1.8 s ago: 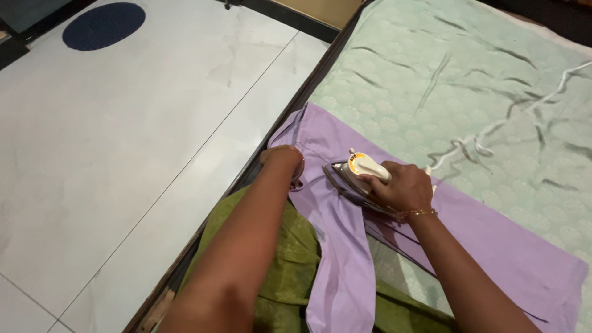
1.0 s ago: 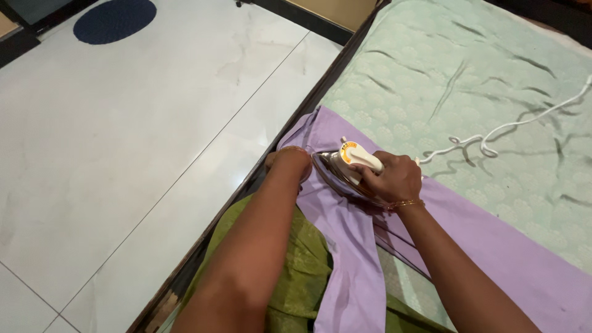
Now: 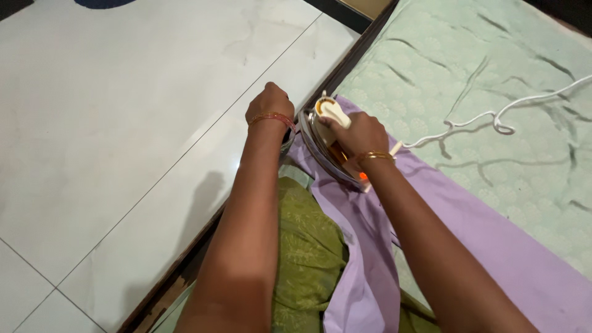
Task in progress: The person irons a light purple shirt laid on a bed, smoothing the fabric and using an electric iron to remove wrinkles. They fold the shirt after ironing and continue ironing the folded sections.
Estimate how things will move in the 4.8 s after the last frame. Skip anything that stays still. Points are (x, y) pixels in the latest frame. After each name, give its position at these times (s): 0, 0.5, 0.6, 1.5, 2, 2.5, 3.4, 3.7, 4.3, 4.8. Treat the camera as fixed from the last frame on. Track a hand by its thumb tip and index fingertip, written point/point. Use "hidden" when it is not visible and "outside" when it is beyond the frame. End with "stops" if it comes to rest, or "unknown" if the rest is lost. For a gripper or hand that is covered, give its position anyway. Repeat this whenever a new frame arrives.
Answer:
light purple shirt: (426, 190) (407, 215) (408, 219) (407, 203) (407, 203) (407, 203) (433, 229) (430, 227) (434, 229) (420, 222)
cream electric iron: (338, 143) (354, 180) (360, 186) (438, 237) (504, 285) outside outside stops
left hand: (283, 106)/(278, 99) (291, 107)/(294, 103) (299, 117)/(307, 114) (304, 155)/(318, 153) (313, 170)/(323, 152) (320, 185)/(318, 165) (324, 196)/(302, 193) (330, 196)/(310, 198) (374, 162)/(369, 144) (353, 161)/(342, 152)
right hand: (320, 122)/(344, 135) (346, 182)/(357, 169) (355, 191)/(362, 175) (434, 243)/(437, 221) (505, 294)/(512, 276) outside outside outside outside (535, 307)/(578, 286)

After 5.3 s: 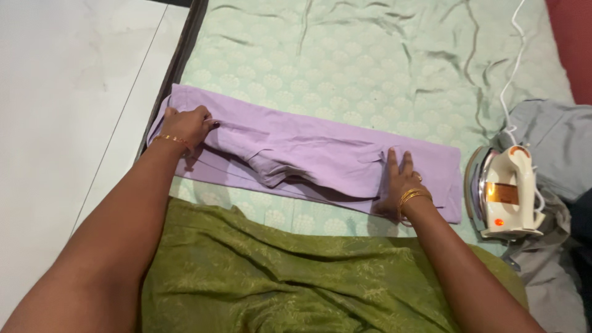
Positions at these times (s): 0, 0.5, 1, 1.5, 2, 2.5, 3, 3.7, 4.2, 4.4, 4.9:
light purple shirt: (310, 155) (306, 154) (307, 160) (315, 150) (327, 158) (320, 156) (315, 155) (302, 160) (307, 159) (304, 160) (301, 162)
left hand: (217, 123)/(207, 121) (220, 117)/(209, 113) (219, 126)/(208, 124) (216, 122)/(205, 115) (210, 121)/(206, 117) (206, 116)/(201, 121) (210, 115)/(203, 121) (220, 121)/(214, 123) (228, 119)/(215, 120) (224, 125)/(213, 121) (281, 155)/(272, 135)
right hand: (376, 209)/(393, 149) (438, 150)/(441, 143) (440, 166)/(445, 172) (334, 186)/(329, 188) (270, 175)/(270, 182) (271, 164)/(275, 183) (286, 185)/(286, 198) (413, 146)/(434, 152) (426, 143)/(441, 143) (427, 145)/(441, 143) (311, 143)/(315, 120)

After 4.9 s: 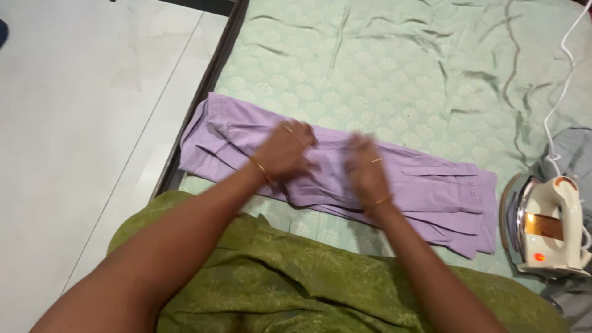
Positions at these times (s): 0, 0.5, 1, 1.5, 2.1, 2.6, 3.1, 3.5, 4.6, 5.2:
light purple shirt: (333, 176) (341, 179) (346, 172) (344, 165) (352, 170) (329, 167) (329, 167) (329, 167) (344, 172) (353, 182)
cream electric iron: (546, 226) (546, 226) (546, 226) (546, 226) (546, 226) (546, 226) (546, 226) (546, 226) (561, 235) (542, 209)
left hand: (317, 168)/(308, 148) (304, 210)/(319, 168) (239, 131)/(232, 115) (234, 118)/(223, 114) (277, 131)/(273, 104) (274, 151)/(256, 101) (275, 150)/(246, 96) (276, 149)/(248, 96) (299, 202)/(297, 199) (261, 158)/(256, 141)
right hand: (348, 157)/(353, 135) (400, 166)/(423, 150) (291, 212)/(301, 201) (291, 190)/(298, 185) (283, 137)/(280, 126) (341, 145)/(356, 126) (410, 154)/(437, 149) (416, 158)/(448, 151) (571, 208)/outside (556, 190)/(552, 203)

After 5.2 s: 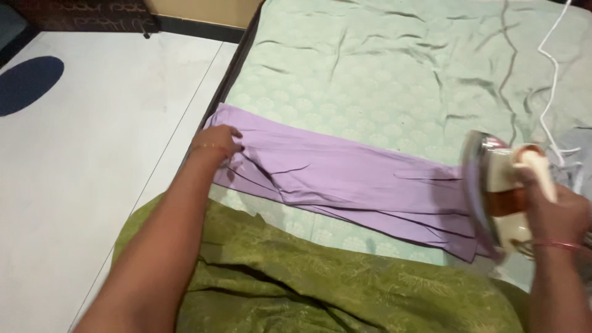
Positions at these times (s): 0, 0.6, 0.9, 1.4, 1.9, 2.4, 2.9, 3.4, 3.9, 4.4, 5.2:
light purple shirt: (338, 180) (340, 161) (331, 157) (356, 169) (333, 157) (366, 166) (346, 160) (344, 169) (338, 163) (343, 174) (341, 161)
cream electric iron: (511, 196) (320, 176) (313, 174) (283, 152) (304, 165) (274, 147) (253, 120) (278, 146) (244, 126) (272, 149) (248, 120)
left hand: (244, 155)/(241, 140) (234, 136)/(224, 120) (223, 129)/(222, 121) (217, 118)/(222, 113) (214, 115)/(216, 113) (228, 123)/(219, 120) (205, 109)/(199, 105) (191, 103)/(192, 102) (196, 100)/(196, 99) (211, 102)/(221, 99) (220, 125)/(209, 109)
right hand: (520, 175)/(521, 190) (315, 178)/(331, 164) (309, 173)/(324, 161) (271, 136)/(293, 146) (300, 165)/(314, 154) (265, 135)/(286, 139) (239, 99)/(266, 115) (271, 135)/(291, 139) (231, 107)/(257, 117) (259, 127)/(284, 141) (232, 95)/(257, 109)

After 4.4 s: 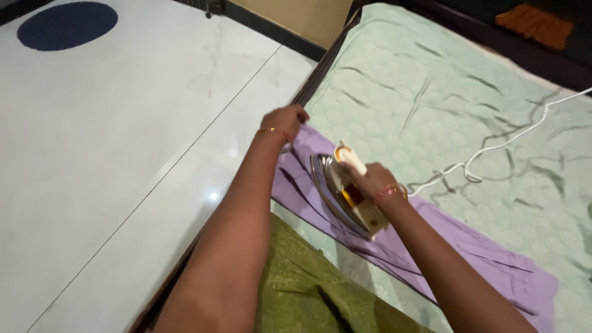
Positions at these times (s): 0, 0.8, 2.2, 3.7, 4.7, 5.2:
light purple shirt: (398, 231) (393, 213) (390, 226) (379, 232) (381, 225) (381, 216)
cream electric iron: (350, 191) (336, 154) (371, 173) (394, 197) (368, 166) (384, 231)
left hand: (296, 119)/(305, 118) (290, 141)/(284, 120) (326, 139)/(325, 133) (329, 140)/(300, 116) (315, 128)/(299, 115) (306, 136)/(303, 138)
right hand: (341, 163)/(356, 182) (326, 122)/(339, 141) (361, 139)/(378, 164) (389, 160)/(400, 189) (358, 133)/(374, 158) (381, 222)/(398, 218)

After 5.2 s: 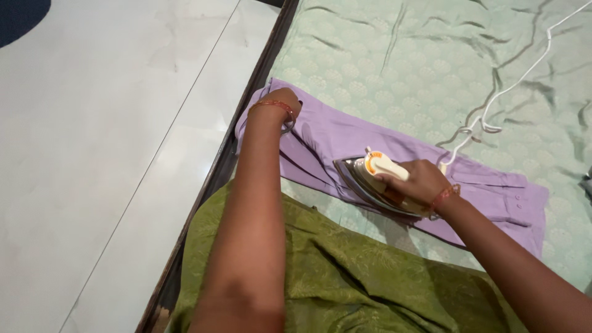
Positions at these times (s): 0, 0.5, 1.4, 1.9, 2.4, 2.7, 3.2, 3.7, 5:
light purple shirt: (379, 171) (382, 185) (373, 162) (379, 184) (380, 181) (384, 167) (427, 189) (400, 170) (384, 184)
cream electric iron: (384, 185) (339, 154) (379, 188) (342, 172) (331, 149) (355, 190) (357, 178) (318, 138) (376, 194)
left hand: (291, 107)/(288, 110) (285, 100)/(285, 102) (273, 127)/(272, 129) (273, 120)/(273, 121) (267, 105)/(266, 105) (267, 104)/(265, 101) (264, 95)/(263, 94) (264, 90)/(264, 85) (292, 152)/(296, 137)
right hand: (380, 177)/(395, 170) (328, 141)/(347, 143) (384, 202)/(387, 181) (328, 154)/(347, 163) (318, 122)/(330, 145) (346, 189)/(364, 186) (345, 162)/(360, 168) (301, 117)/(321, 124) (369, 169)/(384, 185)

